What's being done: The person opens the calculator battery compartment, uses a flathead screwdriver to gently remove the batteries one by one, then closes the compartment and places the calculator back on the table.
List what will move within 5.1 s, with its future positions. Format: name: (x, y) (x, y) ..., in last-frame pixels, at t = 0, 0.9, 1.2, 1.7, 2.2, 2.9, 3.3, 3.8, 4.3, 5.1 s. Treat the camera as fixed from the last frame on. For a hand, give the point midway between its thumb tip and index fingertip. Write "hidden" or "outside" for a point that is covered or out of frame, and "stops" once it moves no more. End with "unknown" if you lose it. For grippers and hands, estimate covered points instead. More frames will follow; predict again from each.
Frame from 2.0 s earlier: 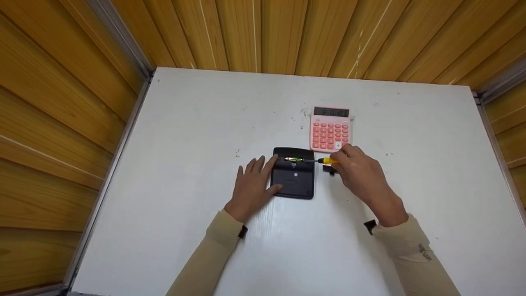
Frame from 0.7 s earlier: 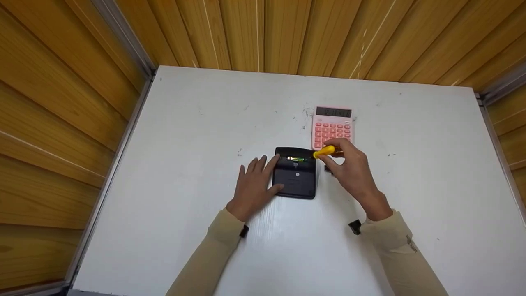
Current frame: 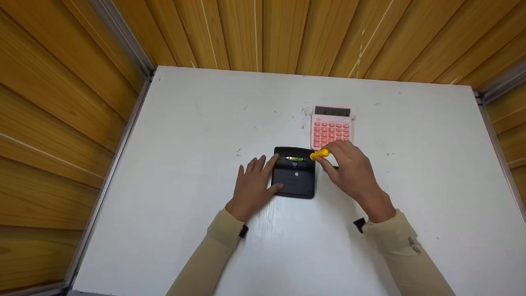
yellow-handled screwdriver: (318, 154) (319, 152) (319, 152) (325, 153) (330, 155) (327, 154) (317, 147) (320, 147) (330, 150) (332, 153)
right hand: (324, 158) (326, 156) (326, 156) (334, 156) (343, 157) (338, 156) (321, 152) (325, 150) (340, 151) (345, 154)

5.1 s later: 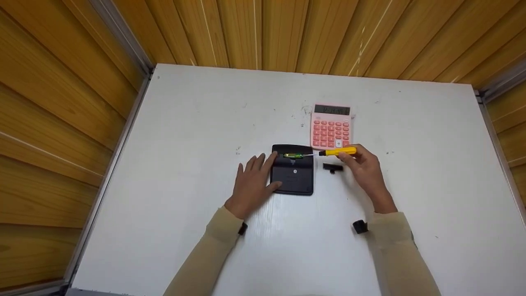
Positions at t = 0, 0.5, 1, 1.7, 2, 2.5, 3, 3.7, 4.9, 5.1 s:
yellow-handled screwdriver: (331, 152) (324, 147) (327, 148) (371, 143) (380, 146) (390, 149) (399, 152) (379, 160) (374, 160) (374, 160)
right hand: (344, 153) (333, 150) (337, 150) (383, 148) (394, 149) (402, 153) (411, 155) (390, 170) (385, 166) (383, 156)

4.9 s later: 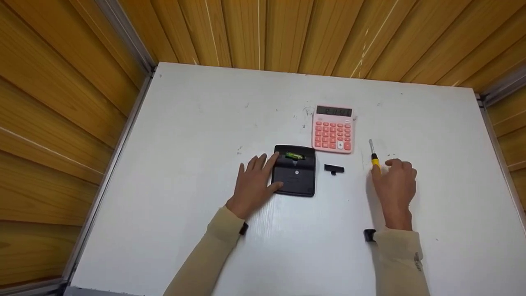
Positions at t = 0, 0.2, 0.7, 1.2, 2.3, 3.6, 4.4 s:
right hand: (386, 168) (385, 158) (363, 148) (332, 153) (299, 159) stops

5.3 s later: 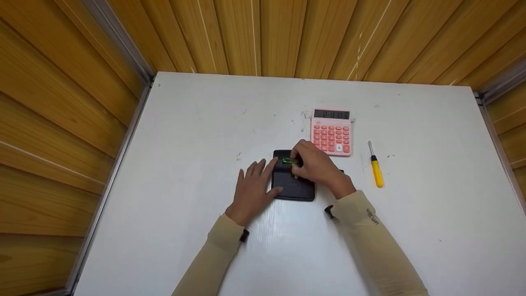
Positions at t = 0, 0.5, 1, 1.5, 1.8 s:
green battery: (290, 161) (293, 160) (294, 163) (297, 161) (295, 139)
right hand: (298, 166) (301, 165) (302, 167) (304, 164) (302, 146)

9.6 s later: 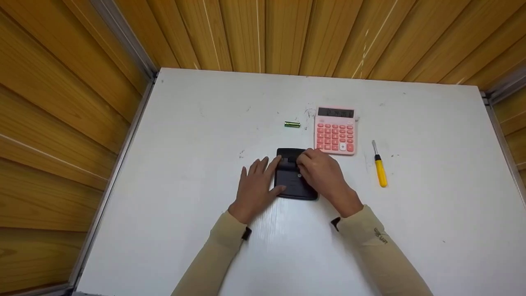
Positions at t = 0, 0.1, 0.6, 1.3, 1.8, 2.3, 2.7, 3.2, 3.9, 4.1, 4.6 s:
right hand: (303, 166) (302, 166) (302, 166) (302, 167) (302, 165) (301, 164) (301, 164) (306, 166) (318, 164) stops

